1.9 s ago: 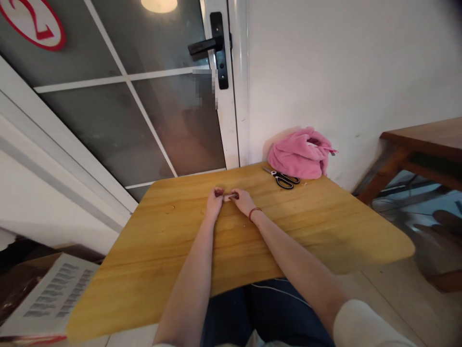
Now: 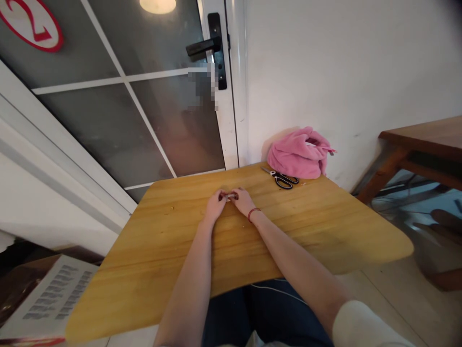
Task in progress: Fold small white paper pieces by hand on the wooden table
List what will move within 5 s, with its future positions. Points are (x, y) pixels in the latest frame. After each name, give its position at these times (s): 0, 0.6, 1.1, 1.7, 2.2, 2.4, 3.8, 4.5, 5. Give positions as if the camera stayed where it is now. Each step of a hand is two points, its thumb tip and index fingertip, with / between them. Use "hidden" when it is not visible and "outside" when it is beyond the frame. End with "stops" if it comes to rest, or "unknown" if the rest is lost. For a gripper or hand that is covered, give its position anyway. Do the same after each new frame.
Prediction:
small white folded paper: (228, 199) (229, 198) (229, 198) (228, 192) (230, 196) (229, 197) (223, 202) (222, 199) (215, 201)
left hand: (225, 198)/(228, 195) (226, 194)/(227, 197) (225, 194)/(226, 198) (225, 191)/(227, 193) (226, 193)/(226, 195) (227, 194)/(226, 198) (220, 194)/(220, 198) (216, 191)/(220, 191) (203, 193)/(203, 195)
right hand: (231, 197)/(229, 195) (230, 198)/(229, 196) (228, 199)/(229, 198) (228, 195)/(229, 193) (228, 197)/(229, 195) (229, 199)/(228, 198) (222, 202)/(226, 199) (221, 201)/(226, 196) (217, 204)/(223, 203)

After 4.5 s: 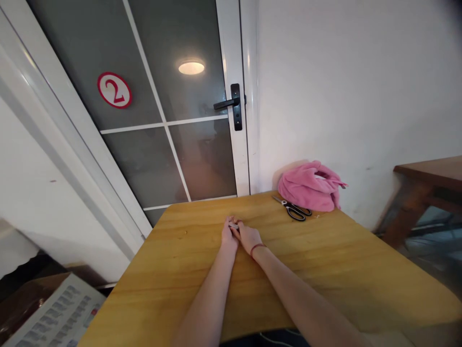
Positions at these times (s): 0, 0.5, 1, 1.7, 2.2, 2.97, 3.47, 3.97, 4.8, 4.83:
small white folded paper: (234, 227) (227, 228) (233, 224) (226, 227) (233, 228) (224, 228) (228, 227) stops
left hand: (228, 218)/(232, 218) (215, 218)/(215, 221) unknown

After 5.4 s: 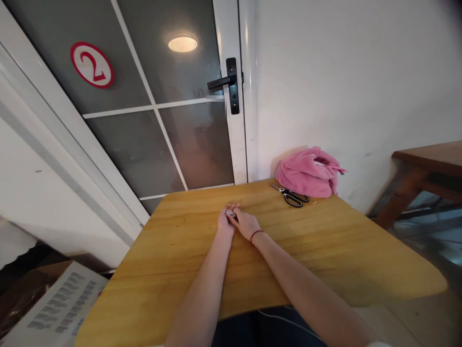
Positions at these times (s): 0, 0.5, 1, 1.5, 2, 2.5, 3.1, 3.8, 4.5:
left hand: (229, 207)/(229, 207) (223, 207)/(223, 206) (216, 207)/(215, 209) (215, 207)/(214, 208) (220, 204)/(226, 203) (222, 206)/(222, 203) (224, 204)/(226, 204) (221, 205)/(219, 203) (228, 207)/(228, 207)

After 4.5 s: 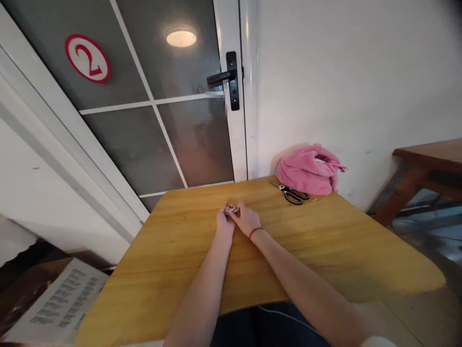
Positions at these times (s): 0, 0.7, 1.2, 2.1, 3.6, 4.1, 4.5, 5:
right hand: (229, 211)/(237, 211) (229, 213)/(229, 206) (226, 215)/(232, 211) (230, 211)/(237, 206) (229, 211)/(233, 209) (230, 210)/(235, 206) stops

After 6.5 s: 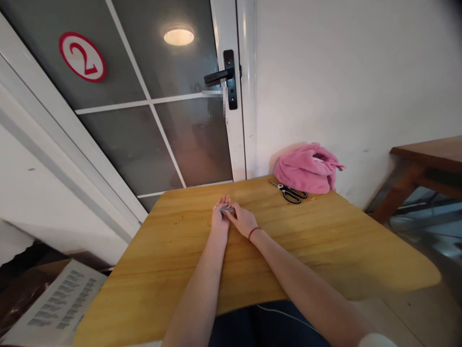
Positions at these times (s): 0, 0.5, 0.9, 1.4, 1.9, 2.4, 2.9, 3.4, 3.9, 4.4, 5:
right hand: (226, 212)/(230, 210) (226, 213)/(231, 209) (227, 213)/(230, 209) (228, 211)/(231, 210) (228, 211)/(233, 206) (229, 210)/(233, 207) (233, 205)/(236, 205) (230, 208)/(235, 205) (227, 213)/(233, 210) stops

